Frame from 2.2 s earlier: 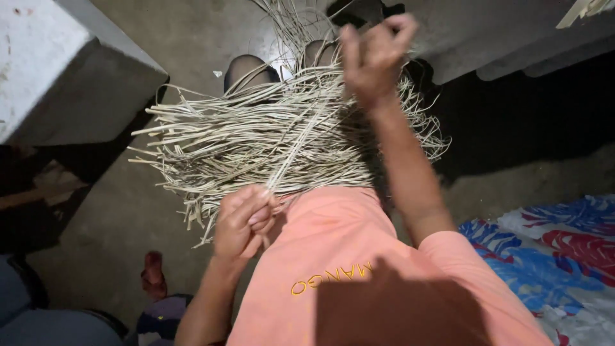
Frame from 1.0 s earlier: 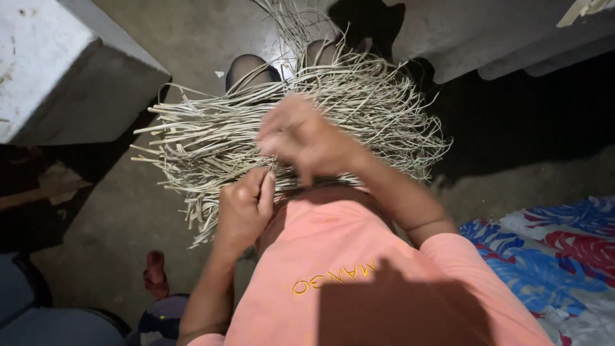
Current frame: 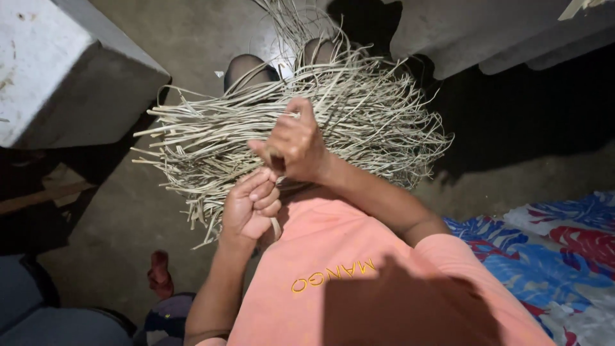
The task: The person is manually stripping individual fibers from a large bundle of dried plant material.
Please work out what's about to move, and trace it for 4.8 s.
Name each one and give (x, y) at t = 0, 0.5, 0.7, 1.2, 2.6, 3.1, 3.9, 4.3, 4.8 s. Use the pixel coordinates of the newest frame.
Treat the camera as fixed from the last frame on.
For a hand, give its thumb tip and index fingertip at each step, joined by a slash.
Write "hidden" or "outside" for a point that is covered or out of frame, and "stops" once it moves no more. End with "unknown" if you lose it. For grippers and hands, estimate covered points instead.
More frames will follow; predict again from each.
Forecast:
flat wooden scraper stick: (275, 159) (333, 104) (307, 140) (298, 125) (277, 85) (340, 65) (333, 63) (275, 162) (250, 149)
small bunch of dried leaf strips: (281, 173) (278, 153) (271, 146) (268, 148) (274, 147) (264, 127) (279, 137) (253, 174) (232, 189)
left hand: (263, 175)/(271, 180) (263, 188)/(269, 196) (261, 172)/(264, 179) (254, 178)/(257, 192) (268, 194)/(274, 194) (245, 158)/(254, 162) (242, 196)/(250, 206) (250, 182)/(250, 186) (219, 235)/(218, 236)
right hand: (251, 140)/(271, 151) (309, 78)/(305, 92) (280, 124)/(277, 134) (270, 107)/(278, 123) (260, 67)/(285, 89) (314, 48)/(309, 45) (314, 35)/(327, 48) (243, 161)/(243, 155) (214, 139)/(218, 132)

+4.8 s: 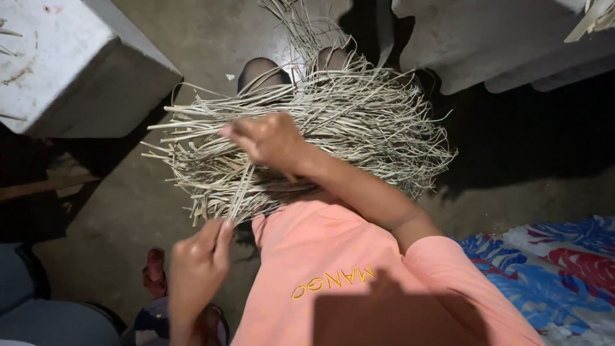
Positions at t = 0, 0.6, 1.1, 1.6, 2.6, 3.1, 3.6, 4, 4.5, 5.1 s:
flat wooden scraper stick: (261, 146) (460, 105) (379, 95) (314, 104) (311, 137) (298, 131) (302, 140) (319, 134) (280, 113) (260, 154)
small bunch of dried leaf strips: (242, 185) (289, 108) (316, 80) (297, 92) (276, 128) (274, 137) (274, 133) (271, 127) (269, 143) (271, 158)
left hand: (226, 229)/(226, 230) (168, 117)/(169, 106) (284, 66)/(291, 77) (293, 100)/(299, 95) (268, 157)/(278, 164) (269, 157)/(281, 174) (262, 154)/(271, 159) (257, 149)/(263, 152) (271, 159)/(270, 160) (265, 176)/(266, 180)
right hand: (227, 134)/(231, 127) (440, 71)/(427, 63) (373, 88)/(346, 84) (303, 72)/(289, 88) (289, 112)/(285, 128) (275, 112)/(280, 130) (282, 129)/(289, 142) (298, 136)/(294, 146) (263, 124)/(266, 136) (246, 158)/(264, 156)

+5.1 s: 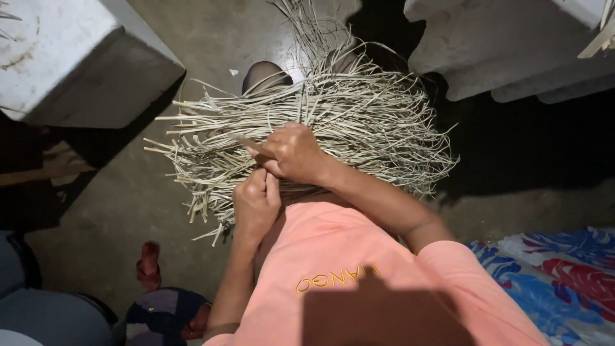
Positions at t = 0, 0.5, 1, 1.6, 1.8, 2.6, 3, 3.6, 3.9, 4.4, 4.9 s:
flat wooden scraper stick: (267, 154) (283, 94) (283, 93) (372, 104) (320, 111) (329, 132) (352, 104) (300, 126) (325, 95) (304, 133) (351, 67)
small bunch of dried leaf strips: (279, 159) (272, 159) (272, 157) (294, 118) (293, 124) (295, 119) (299, 122) (299, 137) (305, 138) (297, 152) (317, 144)
left hand: (271, 176)/(272, 181) (249, 205)/(257, 209) (257, 194)/(254, 181) (280, 142)/(290, 149) (287, 136)/(300, 145) (288, 135)/(298, 134) (287, 135)/(296, 142) (294, 152)/(295, 150) (295, 166)/(298, 161) (290, 166)/(292, 165) (293, 194)/(299, 202)
right hand: (253, 157)/(271, 156) (275, 97)/(291, 110) (276, 95)/(290, 104) (349, 71)/(346, 57) (301, 130)/(305, 133) (296, 129)/(302, 142) (330, 97)/(327, 114) (280, 119)/(288, 124) (315, 71)/(326, 49) (298, 135)/(290, 127) (329, 40)/(347, 54)

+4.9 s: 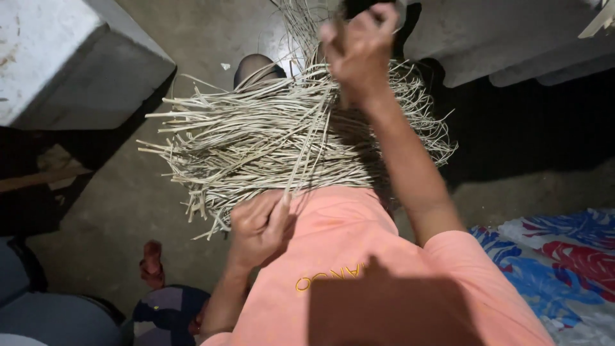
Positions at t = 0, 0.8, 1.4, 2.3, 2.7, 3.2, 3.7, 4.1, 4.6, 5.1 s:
flat wooden scraper stick: (341, 58) (351, 65) (308, 148) (273, 150) (342, 56) (297, 161) (375, 56) (280, 130) (334, 123) (370, 59)
small bunch of dried leaf strips: (309, 139) (294, 138) (282, 137) (288, 151) (303, 141) (296, 158) (300, 124) (294, 150) (286, 131) (309, 136)
left hand: (287, 192)/(293, 199) (274, 177)/(282, 181) (277, 162)/(284, 164) (280, 172)/(279, 181) (273, 202)/(279, 211) (281, 170)/(283, 176) (271, 180)/(278, 184) (286, 167)/(287, 167) (269, 153)/(275, 158) (272, 185)/(280, 192)
right hand: (317, 31)/(336, 45) (340, 47)/(341, 69) (279, 134)/(278, 145) (262, 148)/(269, 149) (327, 46)/(333, 59) (267, 139)/(288, 150) (354, 35)/(358, 47) (278, 116)/(275, 123) (313, 104)/(300, 108) (350, 39)/(359, 66)

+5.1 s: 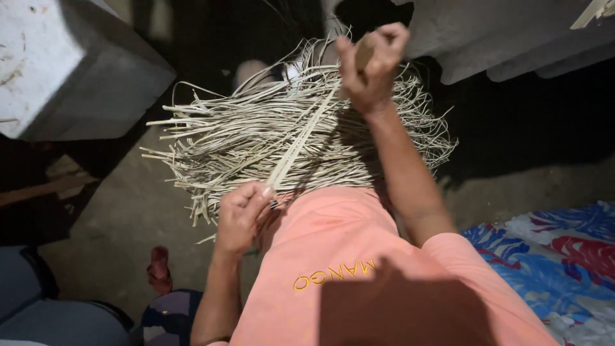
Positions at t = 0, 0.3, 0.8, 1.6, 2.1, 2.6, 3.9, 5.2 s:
flat wooden scraper stick: (359, 60) (298, 137) (319, 78) (317, 74) (331, 110) (351, 79) (368, 30) (291, 129)
small bunch of dried leaf strips: (302, 139) (283, 152) (282, 149) (306, 117) (298, 110) (306, 111) (309, 128) (291, 142)
left hand: (268, 189)/(276, 196) (277, 169)/(278, 172) (253, 199)/(256, 192) (294, 137)/(300, 138) (293, 125)/(298, 126) (287, 133)/(295, 138) (279, 179)/(283, 181) (286, 155)/(294, 163)
right hand: (338, 41)/(349, 67) (286, 129)/(278, 118) (296, 61)/(316, 88) (308, 61)/(324, 80) (306, 110)/(312, 121) (330, 73)/(332, 91) (343, 16)/(355, 29) (270, 116)/(293, 127)

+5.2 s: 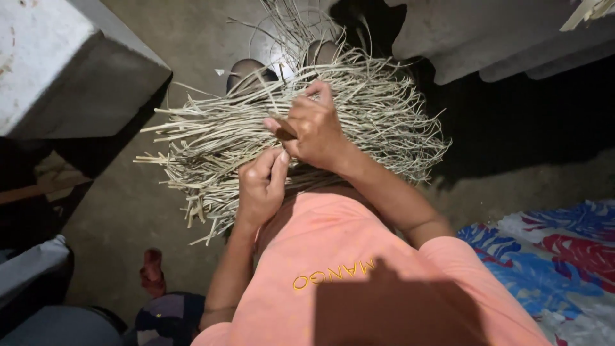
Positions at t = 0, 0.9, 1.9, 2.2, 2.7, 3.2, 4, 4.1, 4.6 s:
flat wooden scraper stick: (286, 129) (303, 116) (323, 80) (367, 63) (287, 94) (320, 127) (369, 48) (368, 62) (268, 160)
small bunch of dried leaf strips: (286, 142) (283, 140) (285, 130) (279, 132) (281, 147) (272, 127) (300, 133) (269, 139) (268, 165)
left hand: (281, 155)/(290, 164) (273, 169)/(280, 170) (265, 183)/(272, 185) (255, 173)/(259, 176) (269, 180)/(271, 181) (255, 160)/(261, 165) (258, 188)/(266, 195) (251, 175)/(256, 182) (265, 171)/(265, 180)
right hand: (265, 116)/(288, 127) (292, 92)/(292, 108) (308, 70)/(310, 89) (349, 36)/(347, 49) (295, 83)/(270, 84) (300, 110)/(288, 122) (353, 28)/(358, 53) (347, 40)/(345, 45) (246, 154)/(257, 156)

